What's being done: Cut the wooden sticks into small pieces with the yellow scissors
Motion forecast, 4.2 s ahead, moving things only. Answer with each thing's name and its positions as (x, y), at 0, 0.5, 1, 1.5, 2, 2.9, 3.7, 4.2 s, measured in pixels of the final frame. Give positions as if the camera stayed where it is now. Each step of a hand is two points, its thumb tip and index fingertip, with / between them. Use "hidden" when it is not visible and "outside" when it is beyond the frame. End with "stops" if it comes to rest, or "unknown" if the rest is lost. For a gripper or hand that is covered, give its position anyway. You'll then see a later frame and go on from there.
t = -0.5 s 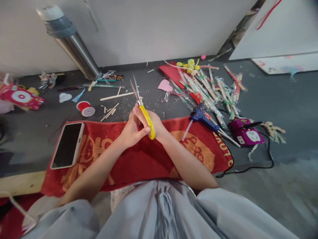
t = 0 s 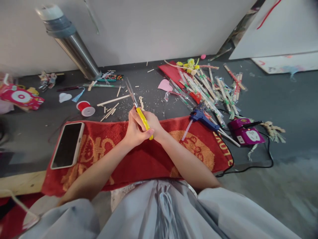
yellow and red handled scissors: (138, 109) (138, 108) (136, 113) (135, 114) (136, 113) (133, 120) (137, 114) (137, 115)
long wooden stick: (114, 100) (115, 99) (123, 102) hidden hidden hidden (113, 110) (114, 109)
left hand: (154, 131)/(141, 107) (149, 125)/(142, 106) (126, 109)/(128, 105) (122, 109)/(125, 111) (121, 106)/(124, 108) unknown
right hand: (129, 110)/(135, 123) (131, 109)/(135, 122) (129, 117)/(142, 121) (127, 118)/(142, 123) (128, 116)/(142, 126) (128, 124)/(143, 125) (131, 120)/(147, 118) (131, 120)/(146, 118)

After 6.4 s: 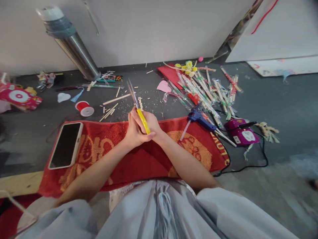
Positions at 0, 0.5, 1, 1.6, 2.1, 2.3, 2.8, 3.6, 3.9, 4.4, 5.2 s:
long wooden stick: (118, 99) (120, 98) (123, 100) (120, 105) (112, 109) (112, 110) (112, 109) (122, 98) (118, 99) stops
left hand: (155, 136)/(138, 106) (153, 136)/(135, 104) (138, 119)/(128, 101) (121, 109)/(125, 105) (122, 111)/(128, 111) (122, 112)/(128, 110) (121, 113)/(127, 112) (148, 131)/(137, 105) (151, 136)/(140, 106) (153, 133)/(138, 106) (150, 132)/(138, 105)
right hand: (129, 111)/(133, 122) (132, 110)/(139, 119) (133, 113)/(144, 118) (130, 119)/(142, 114) (131, 120)/(142, 115) (131, 120)/(142, 114) (133, 120)/(142, 113) (135, 111)/(139, 119) (131, 112)/(135, 120) (129, 112)/(135, 122) (128, 115)/(135, 120)

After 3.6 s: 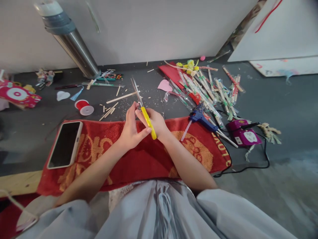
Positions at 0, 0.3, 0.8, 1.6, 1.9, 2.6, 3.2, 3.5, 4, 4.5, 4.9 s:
yellow and red handled scissors: (143, 108) (140, 109) (139, 109) (138, 108) (138, 108) (137, 109) (136, 112) stops
long wooden stick: (122, 97) (119, 98) (117, 100) (116, 99) (116, 99) (109, 112) (109, 112) (109, 112) (111, 111) (111, 109) (114, 105)
left hand: (148, 131)/(138, 105) (152, 136)/(141, 106) (153, 133)/(139, 105) (151, 132)/(139, 104) (147, 132)/(135, 103) (124, 107)/(126, 107) (123, 108)/(128, 110) (123, 108)/(128, 107) (124, 109)/(128, 111) (121, 110)/(125, 113) (122, 110)/(124, 117)
right hand: (135, 110)/(140, 119) (131, 112)/(135, 119) (129, 112)/(136, 121) (129, 115)/(135, 119) (131, 117)/(135, 117) (133, 117)/(141, 107) (133, 120)/(139, 110) (133, 120)/(139, 110) (134, 121)/(139, 112) (133, 120)/(140, 113) (130, 121)/(140, 114)

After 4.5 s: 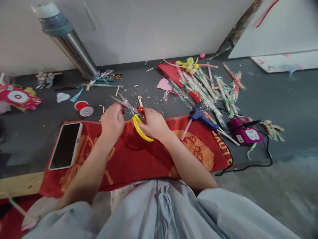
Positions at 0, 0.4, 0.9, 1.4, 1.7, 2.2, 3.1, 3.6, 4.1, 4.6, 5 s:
yellow and red handled scissors: (136, 114) (136, 114) (136, 113) (141, 107) (138, 110) (138, 109) (141, 108) (135, 113) stops
long wooden stick: (110, 110) (113, 106) (116, 101) (120, 96) (115, 100) (115, 99) (123, 99) (110, 110) stops
left hand: (120, 110)/(124, 114) (121, 111)/(123, 117) (121, 109)/(124, 111) (147, 134)/(138, 105) (151, 138)/(140, 105) (154, 134)/(139, 105) (134, 118)/(125, 99) (123, 108)/(127, 113) (124, 107)/(125, 106) (124, 108)/(127, 107) (124, 108)/(127, 109)
right hand: (132, 120)/(140, 113) (129, 121)/(139, 114) (131, 119)/(140, 115) (133, 109)/(138, 120) (129, 111)/(133, 120) (129, 111)/(135, 121) (135, 111)/(142, 109) (129, 118)/(138, 113) (129, 119)/(140, 110) (129, 119)/(141, 111) (128, 119)/(140, 114)

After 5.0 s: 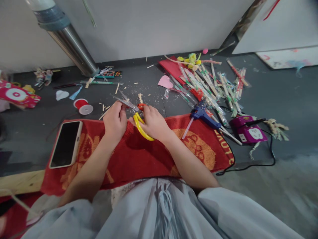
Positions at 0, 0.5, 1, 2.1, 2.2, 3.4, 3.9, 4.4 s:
yellow and red handled scissors: (137, 112) (138, 111) (138, 111) (140, 111) (140, 111) (140, 108) stops
long wooden stick: (109, 110) (110, 108) (111, 107) (112, 107) (112, 107) (117, 98) (117, 95) (117, 94)
left hand: (124, 107)/(126, 107) (124, 107)/(127, 107) (126, 107)/(129, 107) (124, 110)/(130, 112) (124, 110)/(130, 113) (155, 139)/(143, 104) (155, 134)/(141, 103) unknown
right hand: (128, 118)/(140, 112) (128, 118)/(140, 110) (128, 118)/(140, 110) (129, 118)/(141, 110) (130, 118)/(141, 110) (128, 110)/(136, 119) (129, 108)/(134, 118) (129, 107)/(134, 116)

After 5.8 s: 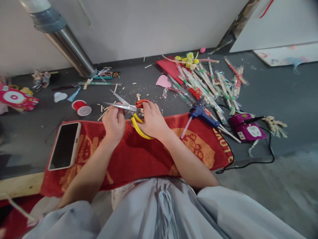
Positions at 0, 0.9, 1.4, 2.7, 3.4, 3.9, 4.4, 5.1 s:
yellow and red handled scissors: (135, 111) (136, 111) (136, 111) (141, 108) (141, 105) (136, 106) stops
long wooden stick: (107, 111) (107, 111) (108, 111) (123, 109) (123, 97) (117, 99) stops
left hand: (122, 108)/(125, 111) (125, 105)/(122, 106) (125, 107)/(125, 106) (128, 110)/(124, 106) (149, 128)/(139, 103) (147, 132)/(137, 99) (143, 131)/(134, 99) (145, 130)/(139, 104)
right hand: (129, 118)/(137, 107) (129, 118)/(139, 107) (127, 120)/(139, 106) (134, 112)/(144, 105) (130, 110)/(136, 110) (122, 117)/(128, 112) (123, 124)/(128, 119) (124, 126)/(129, 118)

